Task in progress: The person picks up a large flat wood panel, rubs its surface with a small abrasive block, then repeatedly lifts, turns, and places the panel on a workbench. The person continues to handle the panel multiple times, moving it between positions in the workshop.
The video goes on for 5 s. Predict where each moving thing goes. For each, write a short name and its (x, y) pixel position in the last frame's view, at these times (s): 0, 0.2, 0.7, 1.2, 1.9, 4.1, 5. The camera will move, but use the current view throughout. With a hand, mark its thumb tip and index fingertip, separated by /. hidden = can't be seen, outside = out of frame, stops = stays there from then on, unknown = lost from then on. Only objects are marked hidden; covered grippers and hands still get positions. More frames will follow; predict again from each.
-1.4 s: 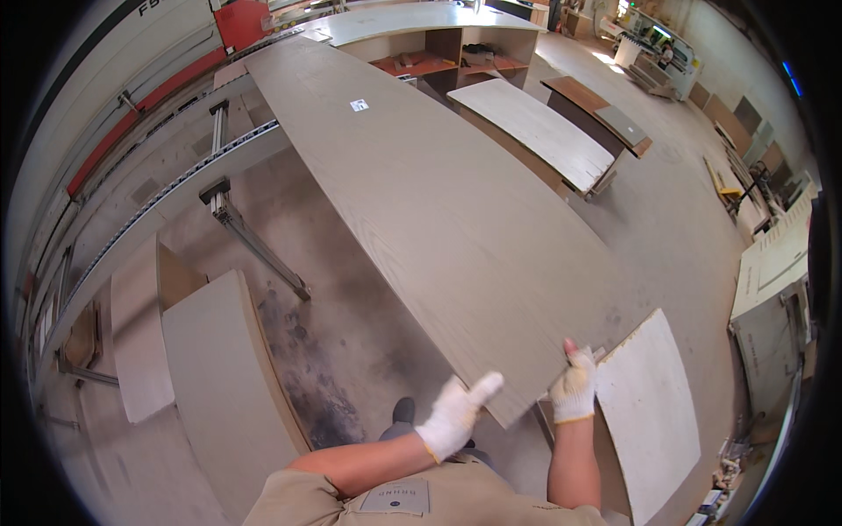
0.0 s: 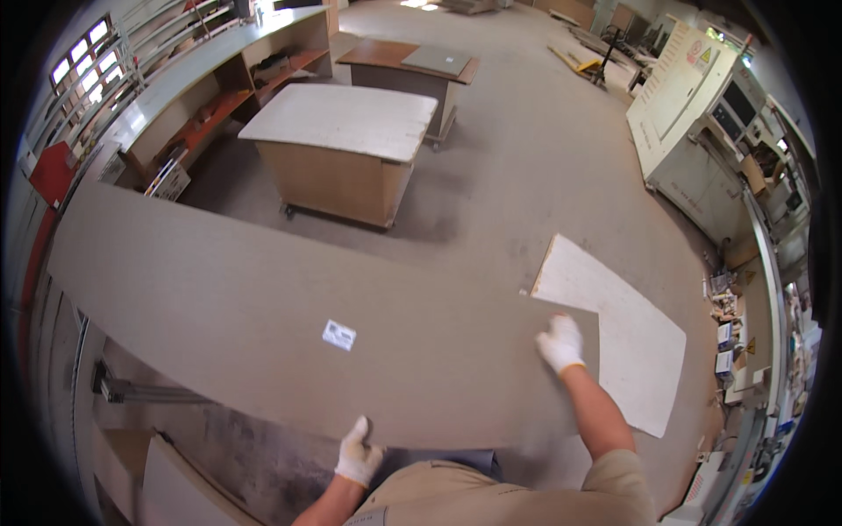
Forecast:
large gray-brown wood panel: (283, 316) (298, 322) (301, 323) (397, 361) (511, 354) (594, 347) (555, 337)
left hand: (360, 418)/(369, 410) (389, 432)/(404, 431) (171, 376)/(182, 363) (243, 412)/(258, 395) (460, 405)/(464, 396) (482, 360)/(458, 365) (464, 325)/(461, 326)
right hand: (539, 334)/(548, 319) (445, 274)/(452, 266) (407, 257)/(413, 270) (509, 290)/(508, 292) (651, 335)/(649, 344) (651, 367)/(654, 356) (661, 433)/(649, 436)

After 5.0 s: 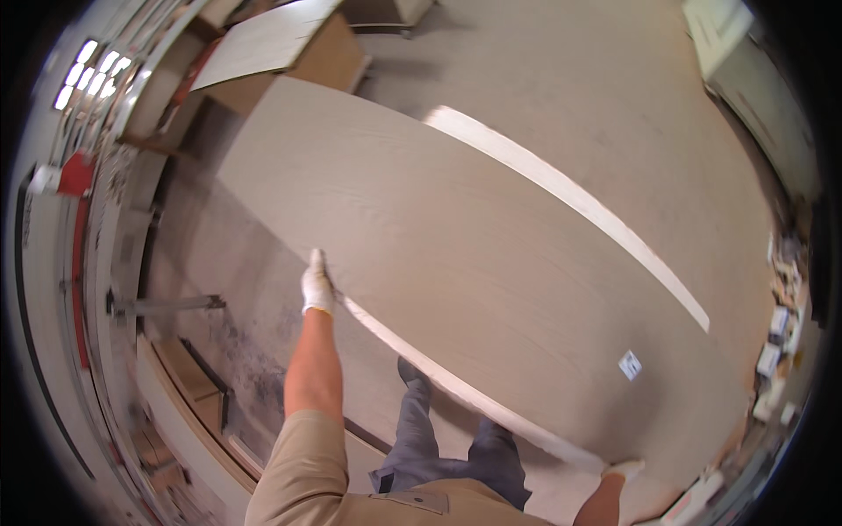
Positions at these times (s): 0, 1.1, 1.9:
large gray-brown wood panel: (474, 276) (458, 274) (456, 272)
left hand: (317, 253)/(332, 253) (316, 270)/(329, 280) (312, 271)/(324, 284)
right hand: (646, 461)/(636, 453) (661, 438)/(652, 436) (658, 438)/(649, 435)

